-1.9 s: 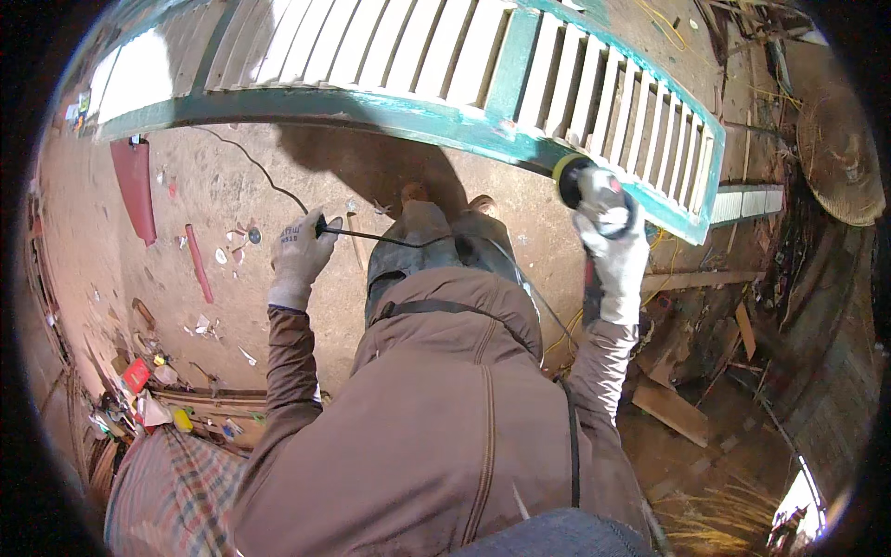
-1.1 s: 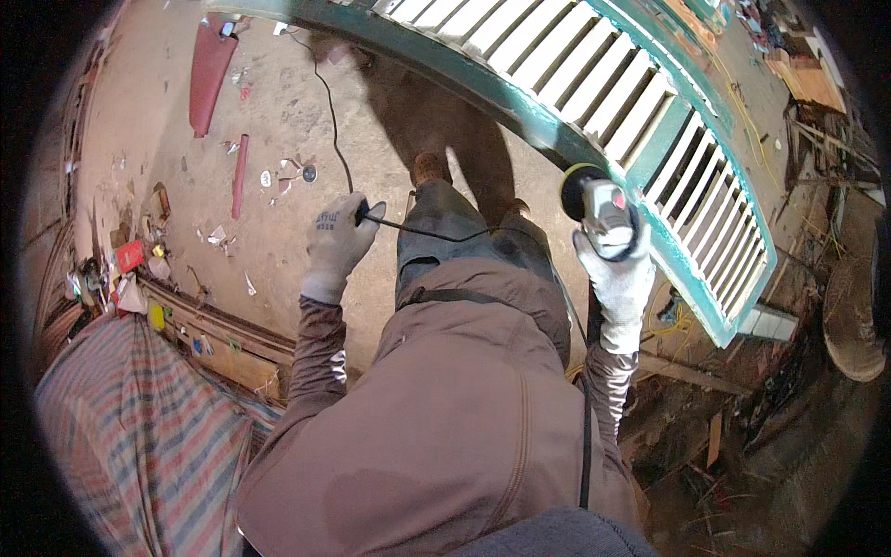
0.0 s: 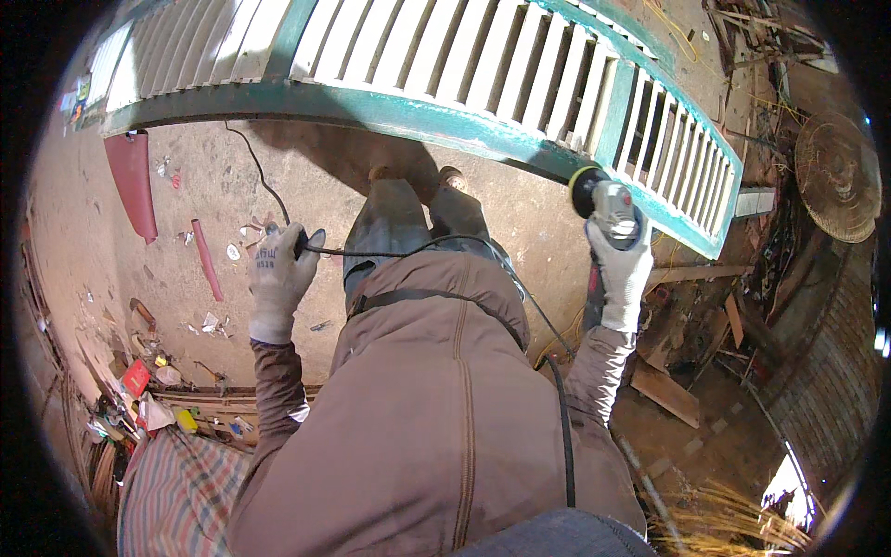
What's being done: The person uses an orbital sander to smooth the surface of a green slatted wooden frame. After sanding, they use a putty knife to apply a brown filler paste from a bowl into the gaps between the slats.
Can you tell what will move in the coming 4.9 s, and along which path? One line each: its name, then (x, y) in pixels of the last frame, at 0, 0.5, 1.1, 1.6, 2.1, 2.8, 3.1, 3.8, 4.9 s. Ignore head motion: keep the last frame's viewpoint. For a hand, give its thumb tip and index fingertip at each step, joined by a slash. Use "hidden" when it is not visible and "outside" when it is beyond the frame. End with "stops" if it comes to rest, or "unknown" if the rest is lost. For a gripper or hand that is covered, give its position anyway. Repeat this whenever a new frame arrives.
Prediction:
grey power sander with yellow-edged disc: (608, 210) (615, 211) (481, 147) (317, 151) (265, 127) (213, 122) (161, 122) (209, 121) (154, 132)
black power cord: (362, 253) (359, 254) (270, 288) (181, 275) (185, 239) (140, 239) (132, 238) (132, 225) (103, 224)
left hand: (321, 235)/(298, 243) (315, 237)/(297, 245) (220, 285)/(221, 303) (141, 261)/(142, 277) (161, 217)/(153, 234) (127, 218)/(123, 227) (120, 221)/(116, 231) (122, 202)/(115, 214) (97, 207)/(92, 214)
right hand: (591, 223)/(631, 205) (604, 227)/(643, 210) (464, 184)/(515, 126) (294, 187)/(349, 128) (248, 165)/(293, 100) (196, 153)/(236, 96) (151, 153)/(176, 98) (189, 149)/(234, 100) (139, 159)/(170, 115)

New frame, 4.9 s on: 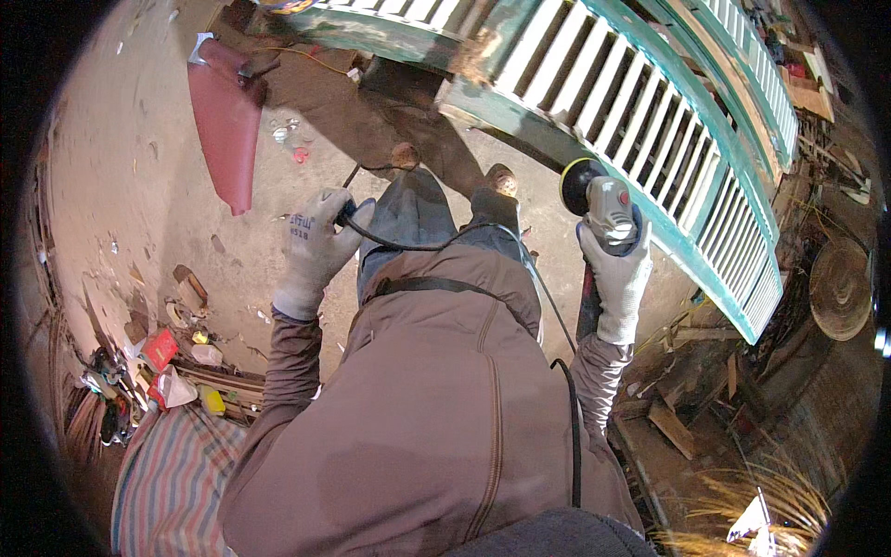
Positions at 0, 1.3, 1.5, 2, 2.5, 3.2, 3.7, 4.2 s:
grey power sander with yellow-edged disc: (606, 209) (518, 157) (583, 192) (497, 148) (596, 206) (611, 217) (639, 146) (613, 138)
black power cord: (398, 246) (370, 209) (381, 199) (372, 191) (378, 190) (366, 173) (387, 159) (442, 145)
left hand: (371, 209)/(349, 213) (356, 169)/(336, 169) (364, 162)/(347, 156) (361, 159)/(340, 156) (362, 153)/(344, 150) (363, 140)/(346, 132) (376, 108)/(376, 103) (407, 148)/(410, 132)
right hand: (582, 227)/(628, 207) (493, 187)/(560, 159) (555, 207)/(611, 195) (469, 181)/(536, 146) (571, 215)/(621, 210) (587, 224)/(628, 223) (615, 155)/(657, 148) (594, 150)/(638, 147)

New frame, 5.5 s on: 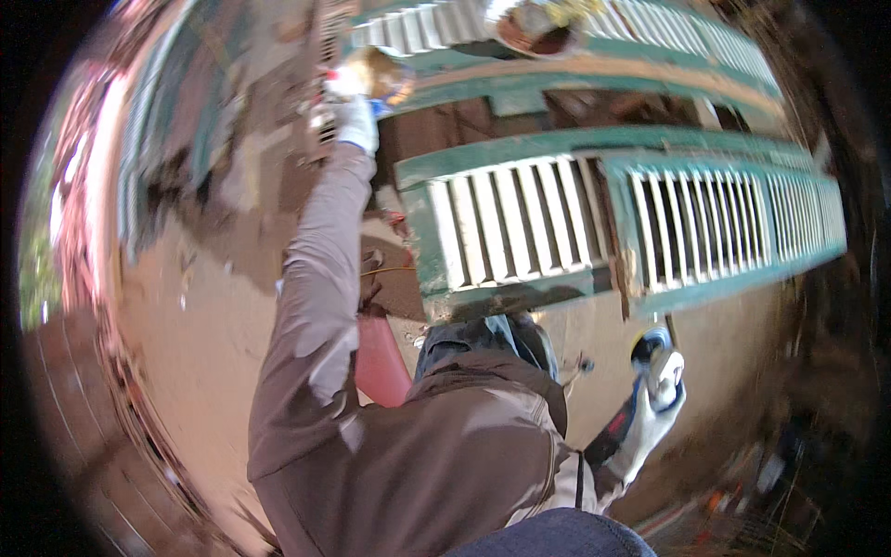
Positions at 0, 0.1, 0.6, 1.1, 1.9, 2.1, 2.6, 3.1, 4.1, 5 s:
grey power sander with yellow-edged disc: (661, 372) (653, 366) (619, 343) (613, 376) (636, 341) (637, 337) (632, 336) (636, 341) (634, 325) (627, 268)
green shutter with white slats: (752, 220) (752, 220) (752, 220) (716, 237) (698, 240) stops
printed tub with a glue bottle: (370, 81) (371, 66) (374, 53) stops
left hand: (346, 76)/(351, 77) (344, 52)/(354, 53) (407, 101)/(401, 99) (627, 168)/(616, 144) (611, 354)/(605, 363) (622, 355)/(607, 365) (599, 357)/(604, 361) (611, 368)/(613, 364) (625, 354)/(596, 363) (626, 302)/(610, 311)
right hand: (644, 379)/(677, 371) (633, 374)/(667, 368) (597, 348)/(640, 351) (593, 377)/(631, 386) (617, 346)/(653, 350) (619, 345)/(655, 345) (620, 340)/(656, 341) (625, 345)/(657, 349) (618, 329)/(653, 336) (614, 279)/(650, 281)

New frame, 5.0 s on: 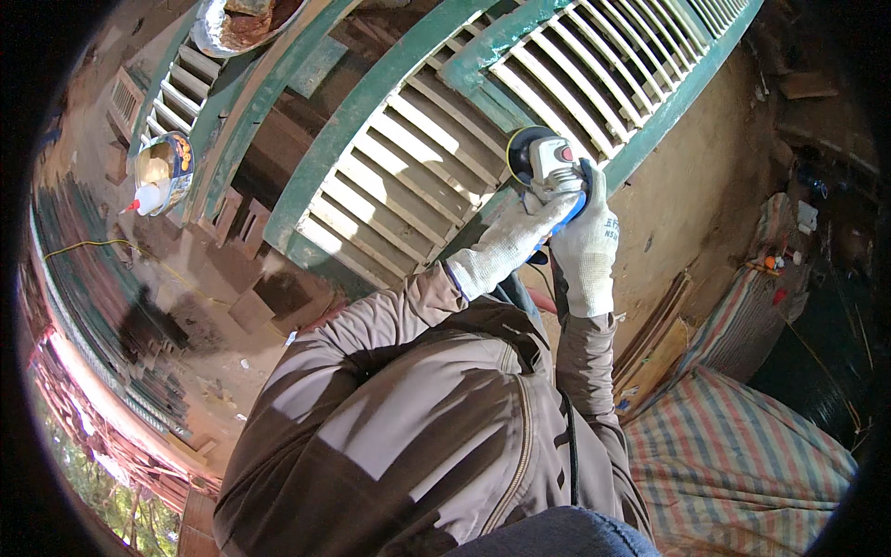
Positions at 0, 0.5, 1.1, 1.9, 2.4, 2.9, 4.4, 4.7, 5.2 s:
grey power sander with yellow-edged disc: (550, 166) (534, 137) (518, 121) (505, 107) (511, 111) (487, 91) (550, 161) (576, 197) (565, 186)
left hand: (571, 207)/(560, 216) (559, 177)/(555, 177) (538, 144)/(549, 147) (526, 126)/(550, 129) (530, 139)/(547, 128) (496, 110)/(521, 112) (540, 174)/(570, 173) (567, 214)/(591, 214) (565, 226)/(577, 216)
right hand: (541, 194)/(585, 164) (521, 170)/(570, 135) (506, 150)/(552, 112) (491, 139)/(541, 101) (494, 141)/(543, 109) (476, 119)/(522, 86) (531, 186)/(579, 157) (556, 219)/(604, 198) (543, 212)/(595, 190)

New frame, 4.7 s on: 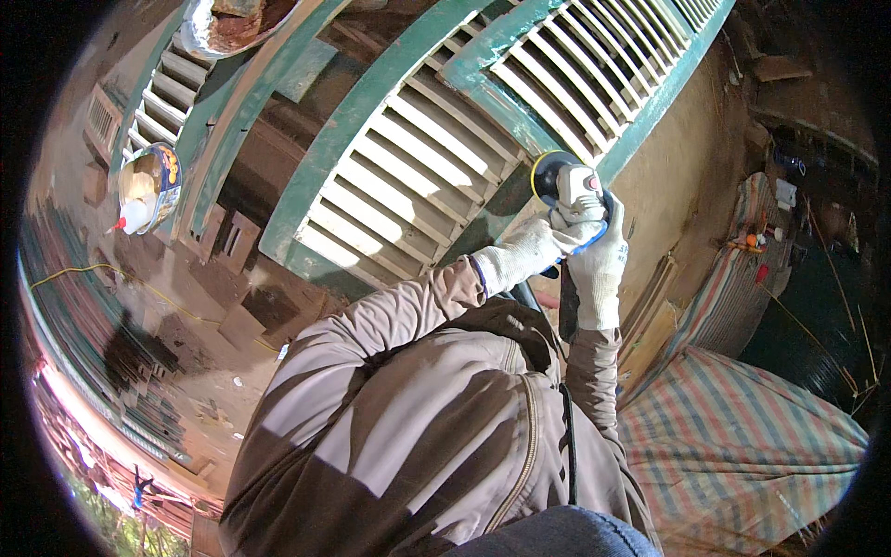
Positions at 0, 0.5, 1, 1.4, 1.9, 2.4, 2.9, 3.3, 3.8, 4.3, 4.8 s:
grey power sander with yellow-edged disc: (574, 191) (564, 180) (538, 148) (565, 182) (585, 221) (584, 217) (585, 207) (591, 215) (650, 281) (621, 244) (580, 213)
green shutter with white slats: (620, 49) (620, 49) (620, 49) (620, 49) (620, 49) (620, 49) (620, 49) (620, 49) (628, 76) (606, 95) (606, 95)
left hand: (565, 208)/(587, 206) (565, 219)/(573, 209) (552, 192)/(543, 181) (547, 204)/(574, 200) (574, 272)/(587, 252) (590, 266)/(588, 261) (610, 244)/(597, 252) (599, 258)/(590, 257) (586, 196)/(592, 196) (575, 280)/(568, 277) (561, 239)/(587, 234)
right hand: (558, 213)/(602, 190) (546, 207)/(593, 183) (530, 178)/(574, 146) (552, 210)/(593, 180) (569, 244)/(614, 223) (570, 240)/(613, 218) (570, 231)/(607, 211) (576, 237)/(617, 216) (637, 288)/(663, 284) (605, 261)/(640, 236) (571, 240)/(610, 212)

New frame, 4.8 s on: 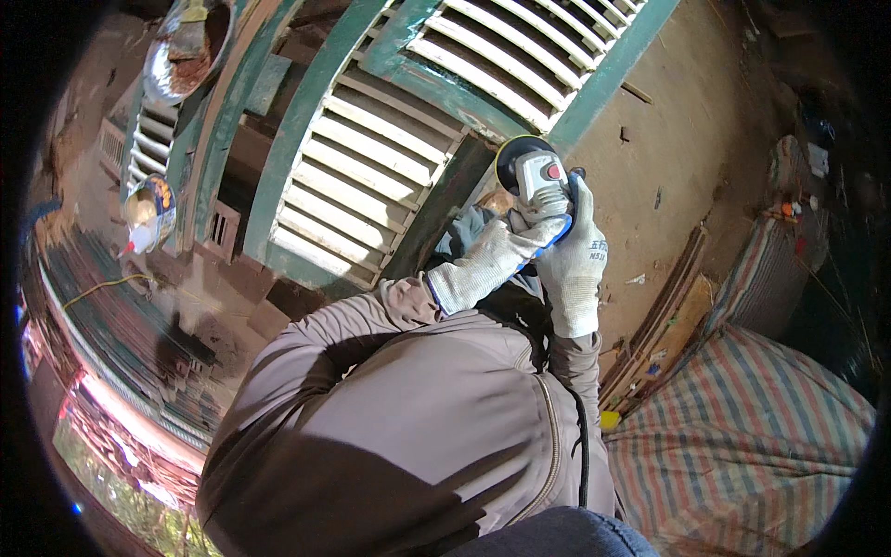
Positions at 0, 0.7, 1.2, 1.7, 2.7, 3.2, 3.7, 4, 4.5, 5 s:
grey power sander with yellow-edged disc: (539, 182) (556, 190) (553, 181) (545, 177) (523, 164) (549, 187) (548, 179) (552, 189) (516, 159) (475, 134)
left hand: (520, 214)/(553, 206) (557, 250)/(569, 232) (561, 234)/(571, 227) (549, 238)/(564, 216) (537, 216)/(539, 201) (542, 230)/(560, 224) (547, 223)/(564, 213) (549, 229)/(566, 218) (496, 183)/(530, 178) (475, 165)/(494, 160)
right hand: (527, 214)/(577, 178) (531, 216)/(588, 187) (528, 209)/(586, 182) (525, 206)/(579, 175) (514, 198)/(564, 163) (527, 216)/(583, 186) (524, 211)/(582, 180) (524, 215)/(584, 181) (500, 196)/(551, 149) (474, 179)/(515, 124)

